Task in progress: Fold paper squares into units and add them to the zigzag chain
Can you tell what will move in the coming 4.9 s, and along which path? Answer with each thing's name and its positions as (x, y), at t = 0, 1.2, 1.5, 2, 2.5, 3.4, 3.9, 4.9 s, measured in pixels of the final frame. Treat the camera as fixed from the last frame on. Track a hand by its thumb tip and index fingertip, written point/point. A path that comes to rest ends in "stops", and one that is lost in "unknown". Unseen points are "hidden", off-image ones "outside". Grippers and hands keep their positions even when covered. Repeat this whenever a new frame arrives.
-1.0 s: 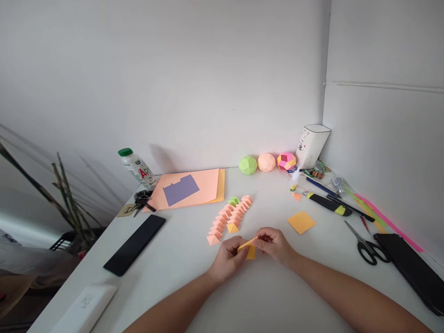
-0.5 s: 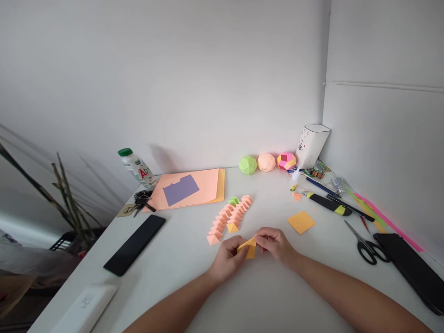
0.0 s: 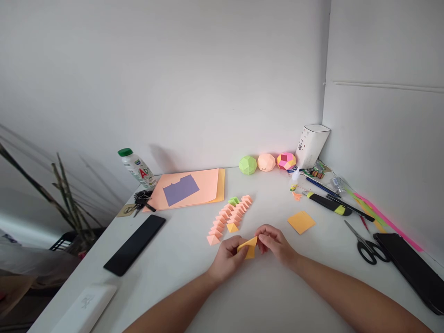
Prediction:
left hand: (248, 245)/(251, 251) (250, 244)/(248, 250) (249, 244)/(249, 249) (248, 243)/(249, 251) (248, 243)/(250, 250) (247, 246)/(247, 249) (244, 242)/(244, 245) (244, 238)/(245, 244)
right hand: (259, 235)/(257, 240) (253, 242)/(253, 246) (253, 241)/(252, 246) (253, 242)/(252, 246) (253, 242)/(253, 246) (252, 245)/(252, 249) (256, 242)/(258, 246) (256, 237)/(258, 241)

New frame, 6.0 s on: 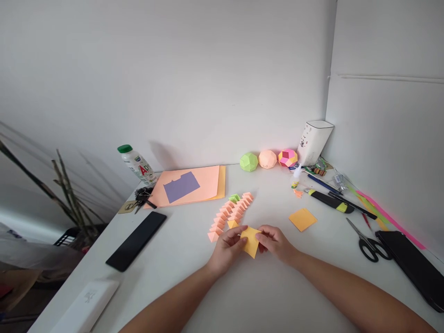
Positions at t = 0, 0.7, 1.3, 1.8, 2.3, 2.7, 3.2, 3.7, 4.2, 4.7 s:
left hand: (247, 238)/(249, 228) (248, 240)/(252, 232) (248, 240)/(252, 234) (249, 242)/(252, 234) (249, 243)/(251, 235) (249, 243)/(251, 235) (249, 243)/(251, 236) (250, 242)/(251, 235) (250, 242)/(250, 235) (254, 248)/(256, 236)
right hand: (256, 234)/(259, 243) (256, 233)/(252, 230) (254, 237)/(253, 235) (254, 239)/(253, 238) (254, 240)/(253, 238) (254, 240)/(253, 239) (254, 240)/(252, 240) (254, 240)/(252, 238) (253, 240)/(250, 238) (253, 241)/(252, 242)

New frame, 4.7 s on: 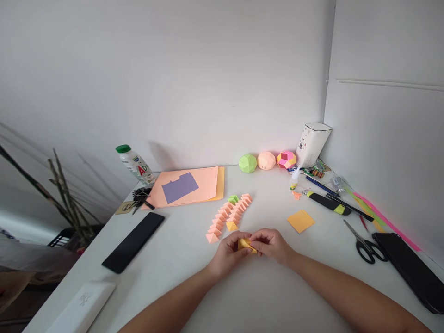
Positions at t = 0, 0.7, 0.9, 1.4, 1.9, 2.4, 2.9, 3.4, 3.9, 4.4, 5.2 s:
left hand: (252, 250)/(255, 238) (249, 243)/(247, 246) (249, 242)/(248, 244) stops
right hand: (251, 243)/(251, 244) (252, 244)/(250, 240) (251, 247)/(248, 240) (252, 243)/(248, 246) (250, 243)/(247, 248) (251, 243)/(246, 248) (251, 243)/(248, 246) (250, 244)/(247, 248) (250, 243)/(253, 254) (250, 246)/(256, 253) (252, 245)/(259, 252)

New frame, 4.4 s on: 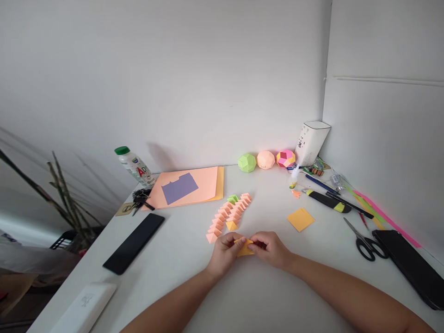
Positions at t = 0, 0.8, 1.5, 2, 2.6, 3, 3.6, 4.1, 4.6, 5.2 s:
yellow-orange origami paper piece: (246, 249) (246, 251) (246, 250) (249, 249) (250, 248) (249, 251) (253, 244) (249, 248) (252, 247) (249, 240)
left hand: (246, 237)/(247, 244) (246, 239)/(250, 244) (245, 238)/(249, 244) (248, 239)/(247, 250) (244, 237)/(239, 250) (250, 243)/(248, 249) (240, 235)/(240, 244) (247, 239)/(245, 247) (248, 241)/(244, 250) (243, 235)/(242, 242)
right hand: (250, 246)/(256, 252) (252, 244)/(259, 251) (251, 242)/(255, 244) (253, 243)/(258, 251) (254, 244)/(259, 249) (253, 246)/(258, 253) (259, 239)/(263, 246) (253, 245)/(256, 248) (255, 242)/(260, 248) (251, 246)/(257, 248)

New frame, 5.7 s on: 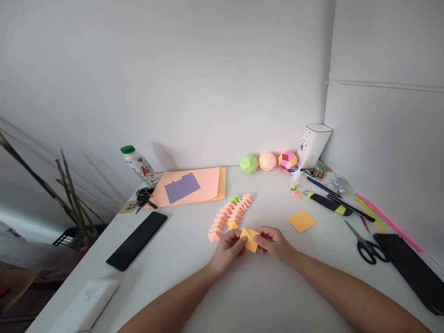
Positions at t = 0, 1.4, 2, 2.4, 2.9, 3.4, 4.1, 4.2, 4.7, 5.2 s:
yellow-orange origami paper piece: (250, 239) (250, 245) (250, 245) (250, 244) (248, 242) (250, 240) (250, 241) (250, 241) (249, 244) (250, 249)
left hand: (246, 235)/(244, 244) (250, 240)/(250, 236) (250, 241)/(250, 237) (251, 242)/(250, 236) (251, 241)/(254, 243) (249, 242)/(254, 246) (249, 241)/(255, 242) (249, 241)/(255, 243) (250, 240)/(253, 249) (251, 242)/(242, 264)

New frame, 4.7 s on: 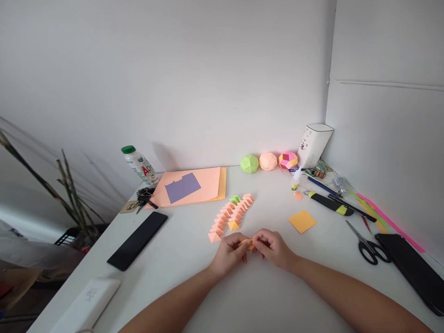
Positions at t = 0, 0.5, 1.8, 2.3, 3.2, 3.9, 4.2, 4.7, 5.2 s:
yellow-orange origami paper piece: (250, 244) (251, 250) (245, 236) (246, 238) stops
left hand: (251, 241)/(253, 249) (252, 243)/(243, 264) (244, 233)/(248, 247) (245, 233)/(244, 248) (241, 232)/(245, 249) (246, 235)/(246, 251) (246, 235)/(246, 252) (244, 233)/(247, 252) (246, 233)/(245, 245)
right hand: (253, 242)/(255, 246) (254, 245)/(256, 249) (257, 244)/(251, 247) (256, 244)/(251, 242) (252, 252)/(249, 243) (256, 248)/(258, 253) (259, 245)/(261, 248) (255, 250)/(253, 251) (257, 250)/(250, 249)

